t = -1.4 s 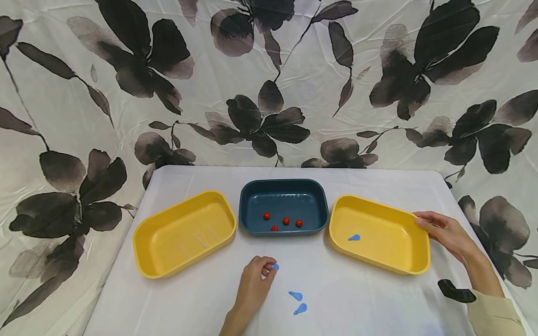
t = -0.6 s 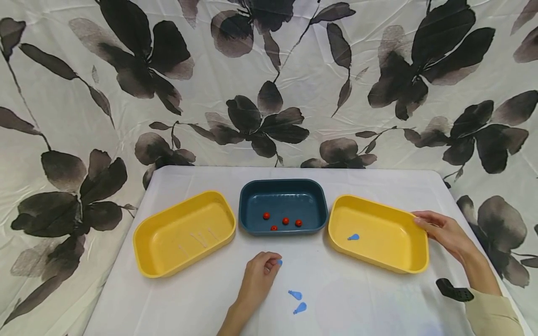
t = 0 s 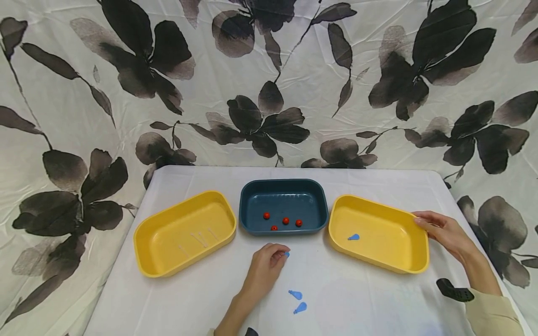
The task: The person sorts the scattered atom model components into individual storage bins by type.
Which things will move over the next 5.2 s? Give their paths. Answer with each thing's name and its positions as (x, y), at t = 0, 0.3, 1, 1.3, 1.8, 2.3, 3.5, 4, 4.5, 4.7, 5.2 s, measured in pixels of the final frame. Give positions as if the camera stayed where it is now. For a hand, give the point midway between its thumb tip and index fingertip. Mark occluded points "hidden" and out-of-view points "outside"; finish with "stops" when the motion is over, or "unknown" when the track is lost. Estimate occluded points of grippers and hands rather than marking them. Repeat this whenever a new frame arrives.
blue teardrop-shaped model piece: (287, 255) (294, 246) (307, 231) (314, 226) (325, 221) (340, 219) (359, 230) (360, 237) (361, 244) stops
left hand: (280, 253) (287, 246) (301, 232) (307, 226) (319, 218) (333, 218) (352, 229) (355, 237) (353, 238) (355, 236) (357, 233)

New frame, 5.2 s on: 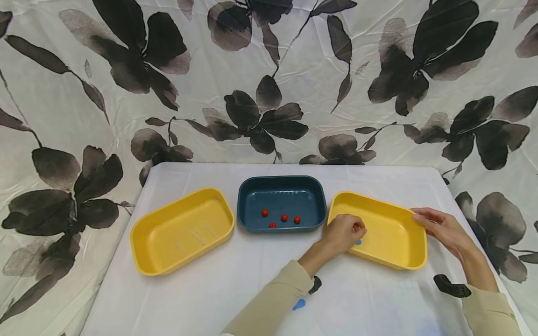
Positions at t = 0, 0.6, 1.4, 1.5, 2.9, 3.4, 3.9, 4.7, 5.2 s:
blue teardrop-shaped model piece: (295, 292) (295, 292) (295, 292) (295, 292) (295, 292) (295, 292) (294, 292) (296, 284) (298, 276)
left hand: (356, 230) (347, 227) (329, 234) (327, 234) (299, 265) (295, 280) (292, 289) (291, 283) (293, 275)

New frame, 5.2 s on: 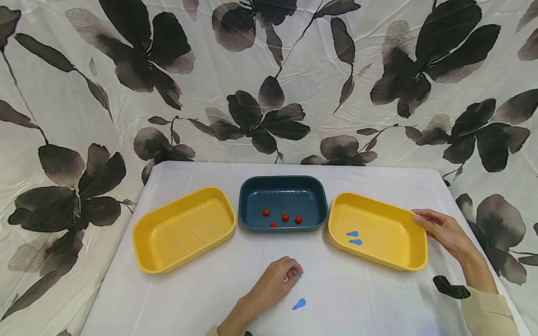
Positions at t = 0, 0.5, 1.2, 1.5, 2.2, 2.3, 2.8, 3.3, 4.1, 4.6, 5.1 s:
blue teardrop-shaped model piece: (299, 275) (302, 261) (312, 248) (316, 242) (325, 229) (327, 228) (336, 221) (343, 217) hidden hidden hidden
left hand: (294, 274) (295, 262) (307, 248) (311, 243) (320, 230) (321, 228) (330, 222) (338, 217) (351, 219) (349, 225) (346, 228)

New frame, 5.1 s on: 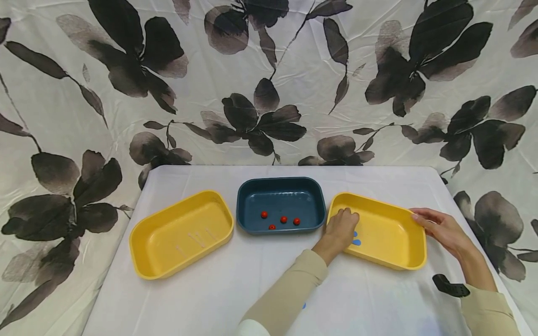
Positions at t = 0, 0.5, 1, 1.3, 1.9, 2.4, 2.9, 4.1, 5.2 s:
left hand: (345, 228) (349, 222) (348, 224) (346, 226) (342, 231) (337, 239) (331, 247) (305, 274) (296, 303)

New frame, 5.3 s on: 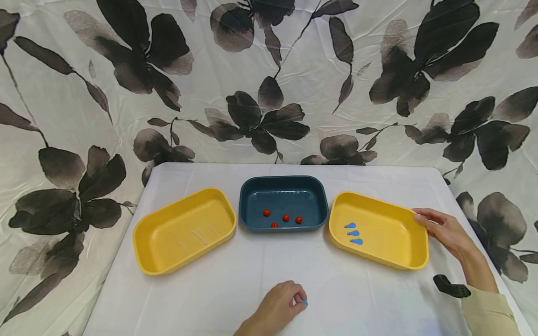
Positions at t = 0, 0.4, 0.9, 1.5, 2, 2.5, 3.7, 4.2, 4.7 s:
blue teardrop-shaped model piece: (304, 302) (307, 299) (310, 287) (314, 276) (320, 265) (325, 251) (339, 227) (347, 222) (355, 218)
left hand: (298, 302) (301, 298) (304, 286) (307, 275) (313, 265) (318, 251) (332, 227) (339, 222) (348, 217)

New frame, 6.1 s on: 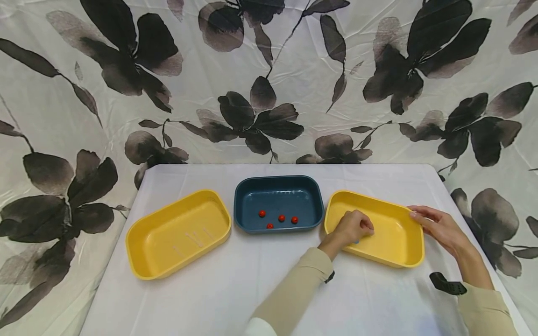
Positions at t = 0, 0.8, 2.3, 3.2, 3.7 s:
left hand: (362, 231) (359, 231) (352, 229) (331, 232) (308, 233)

